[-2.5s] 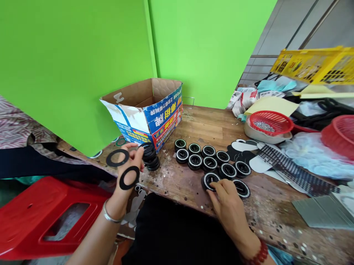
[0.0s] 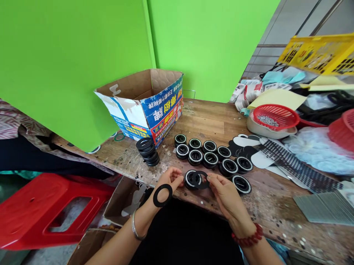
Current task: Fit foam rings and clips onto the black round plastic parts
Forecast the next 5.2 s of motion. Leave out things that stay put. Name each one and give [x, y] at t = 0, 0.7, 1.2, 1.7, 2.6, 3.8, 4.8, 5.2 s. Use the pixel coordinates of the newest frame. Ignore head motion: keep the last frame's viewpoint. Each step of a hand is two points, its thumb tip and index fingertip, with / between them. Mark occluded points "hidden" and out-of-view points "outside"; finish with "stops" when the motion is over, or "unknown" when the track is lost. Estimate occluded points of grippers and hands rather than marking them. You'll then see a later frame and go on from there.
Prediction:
black foam ring: [201, 180] [192, 176] [192, 176] [192, 176] [192, 176] [161, 169] stops
black foam ring: [163, 195] [163, 191] [163, 191] [163, 191] [173, 184] [172, 201] [210, 185] [199, 180]
black round plastic part: [192, 180] [192, 180] [192, 180] [192, 180] [192, 179] [161, 172] stops
black round plastic part: [195, 157] [195, 157] [195, 157] [195, 157] [195, 157] [195, 157] [198, 181] [199, 184]
left hand: [186, 179]/[182, 173] [188, 174]/[184, 179] [188, 173]/[184, 177] [189, 174]/[184, 177] [193, 171]/[191, 173] [189, 176]/[185, 174] [194, 189]/[196, 170] [194, 176]/[189, 183]
right hand: [205, 176]/[206, 177] [198, 173]/[199, 175] [197, 173]/[199, 175] [197, 173]/[198, 177] [193, 169]/[199, 174] [191, 201]/[183, 198] [215, 181]/[218, 188] [205, 178]/[204, 179]

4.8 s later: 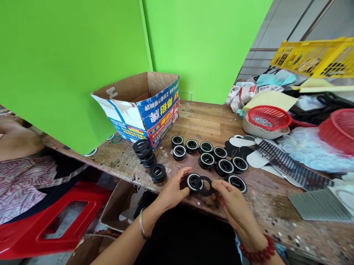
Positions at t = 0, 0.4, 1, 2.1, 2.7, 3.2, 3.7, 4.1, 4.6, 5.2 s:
black foam ring: [205, 185] [195, 181] [195, 181] [194, 181] [193, 180] [154, 168] stops
black round plastic part: [194, 182] [195, 184] [195, 184] [195, 184] [193, 183] [156, 171] stops
left hand: [191, 190]/[192, 171] [190, 177]/[186, 183] [190, 177]/[186, 183] [193, 177]/[191, 178] [197, 181]/[192, 178] [155, 169]/[147, 163] unknown
right hand: [210, 181]/[213, 188] [201, 179]/[200, 180] [201, 178]/[201, 179] [197, 175]/[201, 181] [196, 180]/[198, 181] [224, 194]/[224, 200] [351, 202]/[349, 198] [275, 183]/[266, 178] [251, 161]/[254, 162] [295, 157]/[289, 152]

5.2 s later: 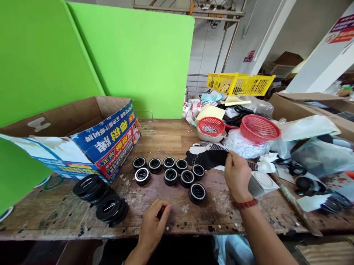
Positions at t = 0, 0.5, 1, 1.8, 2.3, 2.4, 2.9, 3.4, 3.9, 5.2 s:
black die-cut foam strip: [210, 158] [160, 187] [151, 204] [163, 192] [166, 215] [169, 227] [161, 216] [162, 225] [161, 228] [187, 258]
black foam ring: hidden hidden hidden [149, 226] [150, 235] [150, 238] [142, 233] [147, 231] [141, 234] [175, 237]
black foam ring: hidden hidden hidden hidden hidden hidden hidden [179, 187] [147, 212] [175, 209]
left hand: [169, 205]/[170, 211] [167, 198]/[170, 189] [154, 203]/[157, 212] [170, 215]/[166, 216] [172, 222]/[163, 228] [171, 223]/[163, 228] [166, 226]/[161, 218] [160, 227]/[163, 210] [164, 227]/[159, 222] [199, 239]/[194, 217]
right hand: [228, 156]/[225, 153] [173, 198]/[176, 185] [160, 208]/[155, 208] [164, 221]/[158, 212] [172, 208]/[167, 217] [171, 210]/[167, 216] [165, 205]/[167, 215] [178, 189]/[176, 192] [173, 202]/[168, 202] [205, 227]/[204, 237]

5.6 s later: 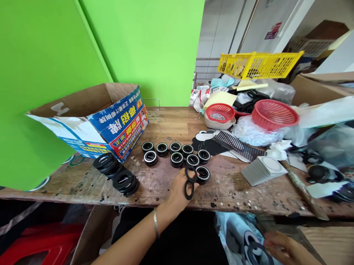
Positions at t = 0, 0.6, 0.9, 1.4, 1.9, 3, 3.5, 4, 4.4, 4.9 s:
black round plastic part: [202, 174] [172, 183] [167, 185] [168, 183] [170, 184] [170, 184] [172, 184] [167, 176] [112, 181] [116, 180]
black round plastic part: [150, 158] [150, 158] [150, 158] [150, 158] [150, 158] [150, 158] [150, 158] [150, 158] [150, 158] [154, 165]
black foam ring: [189, 189] [162, 196] [148, 194] [148, 200] [149, 191] [150, 190] [155, 182] [141, 203] [147, 224] [143, 219]
black foam ring: [191, 174] [167, 179] [151, 176] [150, 179] [151, 184] hidden [157, 173] [139, 183] [148, 199] [146, 194]
black foam ring: [195, 198] [190, 184] [172, 183] [178, 193] [174, 181] [173, 181] [173, 181] [171, 172] [112, 178] [113, 178]
left hand: [196, 184]/[199, 179] [171, 192]/[173, 189] [169, 189]/[167, 184] [167, 192]/[165, 185] [166, 180]/[163, 186] [167, 180]/[163, 185] [171, 177]/[168, 177] [157, 188]/[155, 187] [163, 209]/[162, 208] [159, 204]/[160, 201]
right hand: [260, 240]/[273, 249] [204, 194]/[196, 185] [182, 190]/[177, 182] [180, 188]/[185, 193] [178, 178]/[178, 179] [177, 179]/[178, 182] [173, 176]/[178, 178] [167, 165]/[176, 172] [112, 168]/[124, 175] [155, 169]/[155, 169]

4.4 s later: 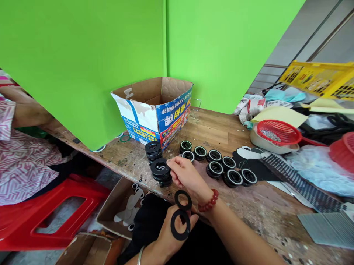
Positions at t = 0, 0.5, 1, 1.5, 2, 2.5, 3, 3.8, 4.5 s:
black round plastic part: [188, 156] [191, 166] [213, 190] [216, 191] [217, 193] [211, 195] stops
black foam ring: [180, 225] [179, 218] [199, 230] [206, 208] [203, 208] [186, 197] [185, 193] [186, 192] [190, 189]
black foam ring: [183, 199] [183, 194] [210, 209] [242, 197] [221, 189] [219, 194] [210, 192] stops
left hand: [199, 217]/[197, 215] [198, 211]/[197, 207] [216, 227]/[221, 229] [214, 203]/[209, 177] [214, 210]/[206, 174] [200, 192]/[196, 182] [207, 190]/[195, 183] [206, 189]/[194, 182] [210, 187]/[204, 185]
right hand: [166, 159]/[172, 168] [192, 171]/[191, 170] [219, 201]/[221, 209] [254, 198]/[255, 209] [227, 187]/[225, 186] [225, 194]/[223, 194] [218, 191]/[217, 194] [217, 190]/[216, 192] [214, 190]/[217, 192]

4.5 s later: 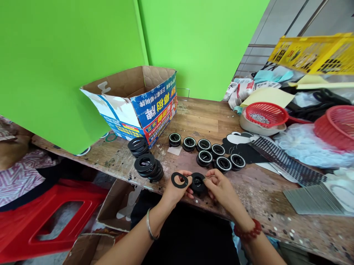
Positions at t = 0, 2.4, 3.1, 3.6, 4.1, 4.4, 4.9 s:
black round plastic part: [146, 165] [141, 48] hidden hidden hidden hidden hidden
black round plastic part: [175, 139] [175, 139] [175, 139] [175, 139] [175, 139] [175, 139] [171, 149]
stack of black round parts: [138, 147] [138, 147] [138, 147] [133, 148] [119, 89] hidden hidden
black foam ring: [179, 180] [97, 58] [89, 141] [112, 164] [83, 71] [83, 86] [142, 173]
black foam ring: [144, 162] [136, 40] hidden hidden hidden hidden hidden
left hand: [198, 176]/[193, 175] [127, 77]/[125, 86] [114, 130]/[112, 123] [131, 159]/[131, 141] [112, 79]/[107, 69] [110, 89]/[105, 79] [160, 170]/[157, 154]
right hand: [202, 179]/[206, 180] [138, 57]/[131, 55] [147, 131]/[146, 127] [130, 165]/[129, 145] [112, 77]/[119, 75] [161, 110]/[158, 112] [172, 153]/[171, 153]

